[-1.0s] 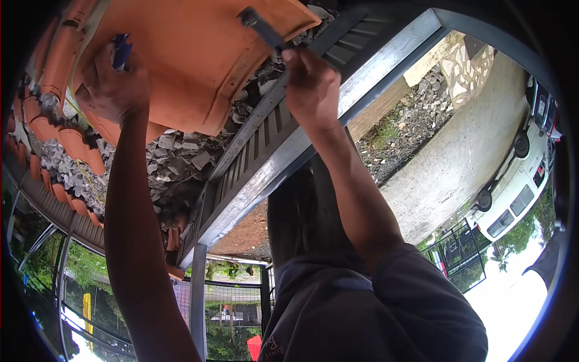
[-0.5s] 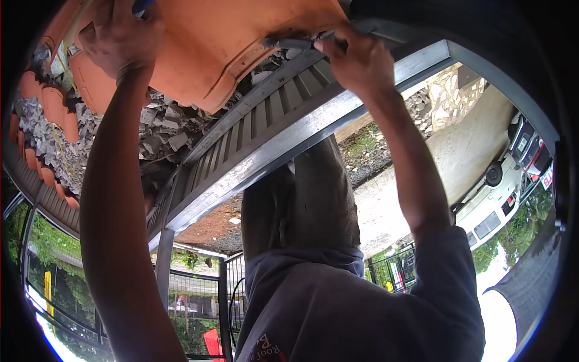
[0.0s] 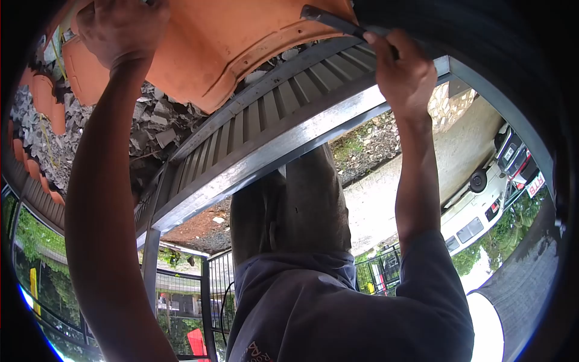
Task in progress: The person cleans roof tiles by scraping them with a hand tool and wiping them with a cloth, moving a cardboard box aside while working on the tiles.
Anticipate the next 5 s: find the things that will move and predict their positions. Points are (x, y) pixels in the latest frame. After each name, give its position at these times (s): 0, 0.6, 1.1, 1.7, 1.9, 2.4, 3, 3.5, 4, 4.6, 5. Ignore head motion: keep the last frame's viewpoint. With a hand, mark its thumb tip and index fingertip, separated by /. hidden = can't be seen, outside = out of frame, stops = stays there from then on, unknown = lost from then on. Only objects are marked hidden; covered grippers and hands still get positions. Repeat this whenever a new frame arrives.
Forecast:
metal scraping tool: (338, 24) (307, 31) (298, 35) (398, 23) (394, 28) (389, 27) (384, 21) stops
blue cloth: outside outside outside outside hidden (326, 77) hidden hidden (296, 115) (225, 82) (135, 75)
right hand: (356, 40)/(370, 51) (334, 48)/(343, 57) (323, 63)/(320, 67) (393, 46)/(405, 45) (395, 49)/(402, 49) (392, 47)/(399, 44) (390, 48)/(397, 41) stops

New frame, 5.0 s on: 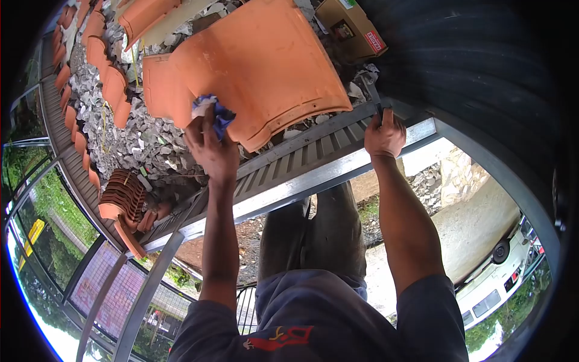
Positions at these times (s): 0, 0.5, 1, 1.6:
blue cloth: (214, 115) (264, 86) (300, 110) (288, 124)
left hand: (223, 131)/(217, 107) (270, 111)/(268, 83) (314, 111)/(302, 100) (291, 140)/(291, 119)

